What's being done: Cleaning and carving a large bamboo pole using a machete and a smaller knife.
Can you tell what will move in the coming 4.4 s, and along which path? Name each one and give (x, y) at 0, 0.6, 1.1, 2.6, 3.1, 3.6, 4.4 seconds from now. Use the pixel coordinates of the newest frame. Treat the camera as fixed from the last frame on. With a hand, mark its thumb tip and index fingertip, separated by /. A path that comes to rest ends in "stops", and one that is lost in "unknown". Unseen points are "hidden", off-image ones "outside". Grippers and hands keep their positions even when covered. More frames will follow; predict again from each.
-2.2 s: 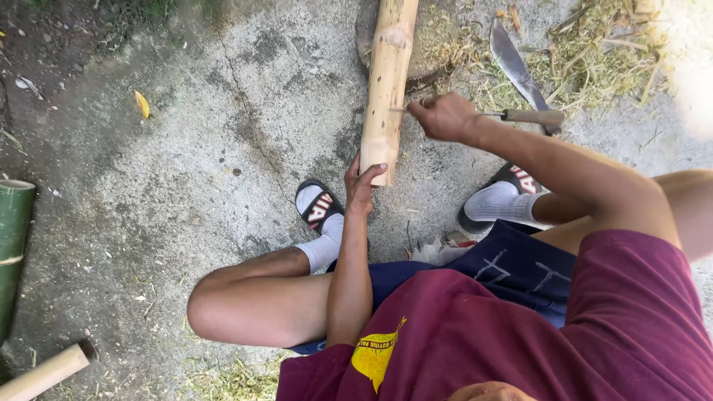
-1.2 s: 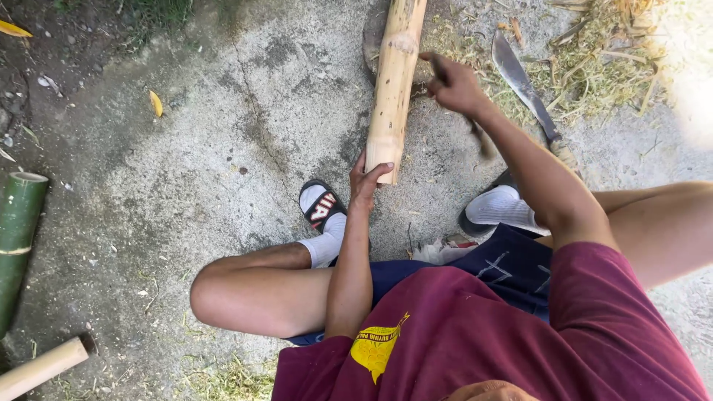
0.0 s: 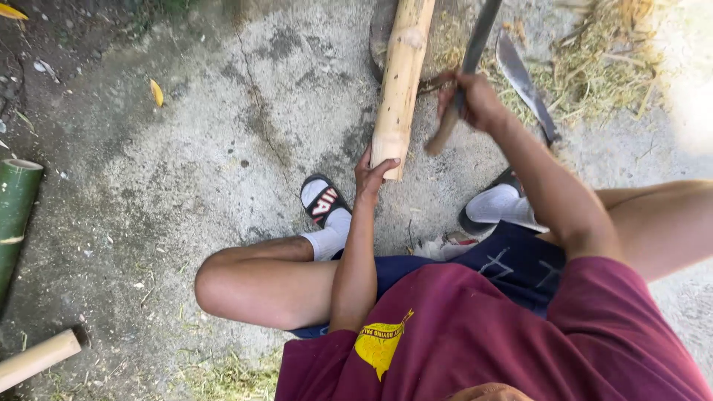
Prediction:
large peeled bamboo pole: (403, 76) (407, 78) (405, 75) (393, 88) (397, 87) (399, 83) (400, 92)
small knife with wooden handle: (466, 76) (441, 88) (441, 49) (499, 16) (428, 82) (430, 55) outside
left hand: (398, 159)/(379, 134) (398, 166)/(376, 140) (397, 166)/(375, 141) (373, 191)/(351, 161) (394, 199)/(367, 170) (395, 201)/(370, 172) (392, 205)/(379, 177)
right hand: (460, 68)/(443, 71) (432, 88)/(455, 91) (441, 71)/(465, 78) (475, 29)/(487, 42) (411, 59)/(420, 74) (405, 54)/(420, 66) outside

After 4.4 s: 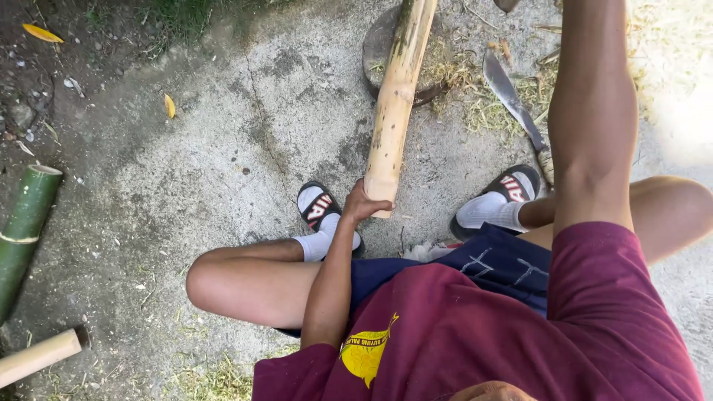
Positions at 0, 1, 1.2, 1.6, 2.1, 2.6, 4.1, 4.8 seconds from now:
large peeled bamboo pole: (397, 98) (395, 42) (394, 7) (348, 17) (321, 35) (333, 37) (320, 45) (323, 35)
small knife with wooden handle: (506, 4) (478, 83) (442, 63) (387, 61) (363, 45) (374, 45) (419, 65) (409, 49)
right hand: outside (463, 105)/(473, 95) (443, 103)/(449, 79) (401, 108)/(405, 97) (388, 97)/(395, 89) (395, 91)/(399, 87) (423, 96)/(429, 101) (414, 96)/(420, 94)

